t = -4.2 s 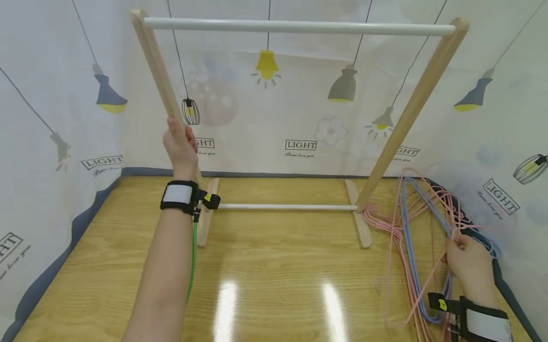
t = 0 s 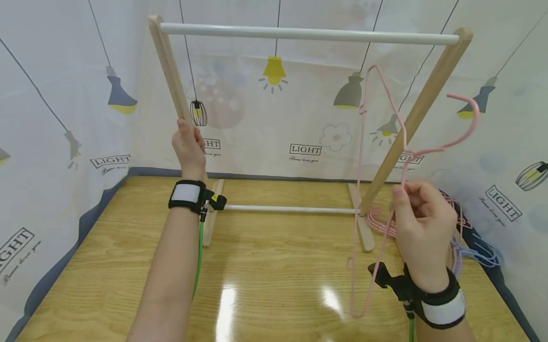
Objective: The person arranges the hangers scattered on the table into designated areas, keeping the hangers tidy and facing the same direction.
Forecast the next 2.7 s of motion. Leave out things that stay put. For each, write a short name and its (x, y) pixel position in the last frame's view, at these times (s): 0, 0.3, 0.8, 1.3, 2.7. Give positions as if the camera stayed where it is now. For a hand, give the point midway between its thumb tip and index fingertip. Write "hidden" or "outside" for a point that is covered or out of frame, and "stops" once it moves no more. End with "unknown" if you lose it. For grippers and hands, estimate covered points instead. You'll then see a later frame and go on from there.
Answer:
pink clothes hanger: (384, 176) (382, 171) (365, 162) (328, 151) (212, 130)
right hand: (389, 189) (386, 184) (367, 165) (329, 150) (205, 106)

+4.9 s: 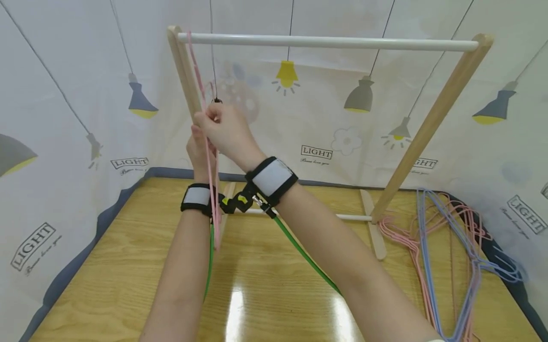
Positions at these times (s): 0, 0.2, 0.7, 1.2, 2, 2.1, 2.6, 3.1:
pink clothes hanger: hidden (209, 137) (217, 135) (223, 135) (225, 136) (224, 137) (213, 135) (219, 134)

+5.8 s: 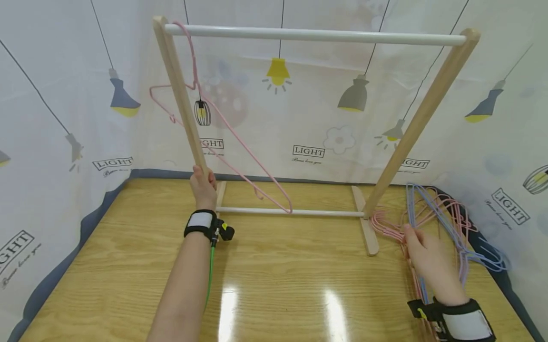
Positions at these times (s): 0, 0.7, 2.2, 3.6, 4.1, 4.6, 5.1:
blue clothes hanger: (437, 250) (437, 250) (440, 253) (484, 183) (442, 184) (415, 174) (423, 149)
right hand: (399, 231) (446, 260) (460, 262) (465, 234) (437, 234) (421, 210) (433, 170)

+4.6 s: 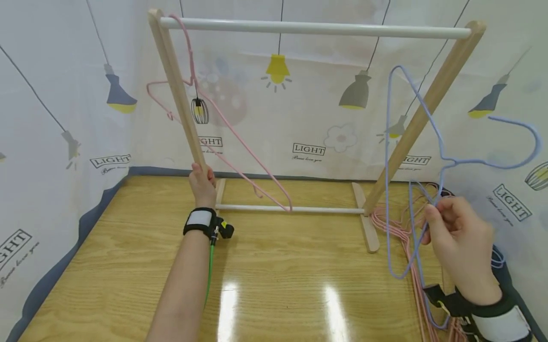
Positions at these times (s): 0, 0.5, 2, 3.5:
blue clothes hanger: (418, 171) (425, 145) (434, 139) (439, 143)
right hand: (423, 207) (436, 166) (440, 135) (477, 166)

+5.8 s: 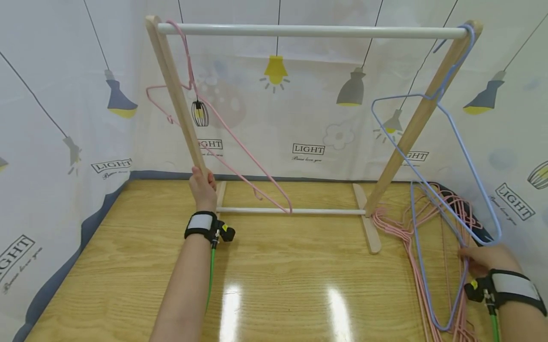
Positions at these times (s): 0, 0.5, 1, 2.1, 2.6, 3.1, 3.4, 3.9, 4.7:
blue clothes hanger: (441, 256) (443, 258) (448, 253) (511, 185) (498, 191) (486, 195) (479, 198) (436, 223) (375, 247)
right hand: (454, 253) (460, 249) (472, 241) (523, 197) unknown

